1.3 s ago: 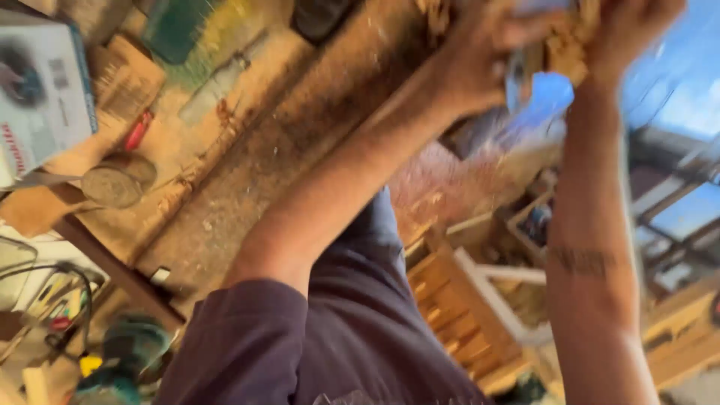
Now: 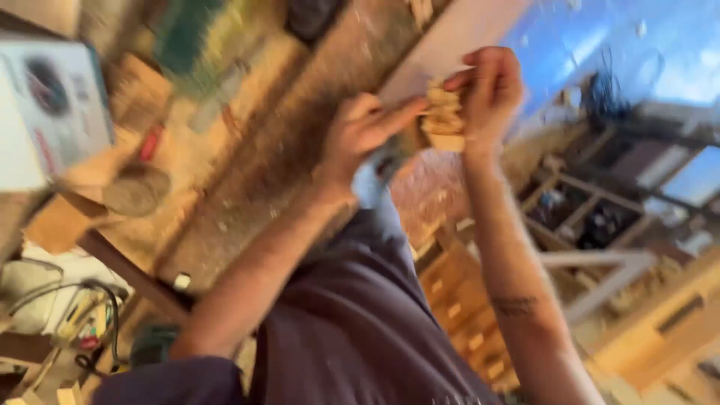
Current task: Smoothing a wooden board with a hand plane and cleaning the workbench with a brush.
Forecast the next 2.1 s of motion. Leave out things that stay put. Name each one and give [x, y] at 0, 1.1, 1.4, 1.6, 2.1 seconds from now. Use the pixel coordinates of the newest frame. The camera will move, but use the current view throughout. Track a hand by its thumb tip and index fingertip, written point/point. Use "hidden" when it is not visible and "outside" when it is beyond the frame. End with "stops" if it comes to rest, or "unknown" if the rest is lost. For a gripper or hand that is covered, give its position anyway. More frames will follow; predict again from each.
wooden hand plane with metal blade: [409, 141] [499, 93] [368, 261] [352, 288] [320, 280]
clump of curly wood shavings: [442, 109] [534, 60] [390, 220] [485, 234] hidden
left hand: [420, 161]/[422, 107] [499, 116]/[512, 60] [381, 266]/[383, 223] [356, 299]/[359, 260] [334, 284]/[322, 250]
right hand: [489, 61]/[462, 78] [593, 5]/[546, 25] [396, 248]/[392, 235] [494, 253]/[491, 252] [332, 223]/[334, 221]

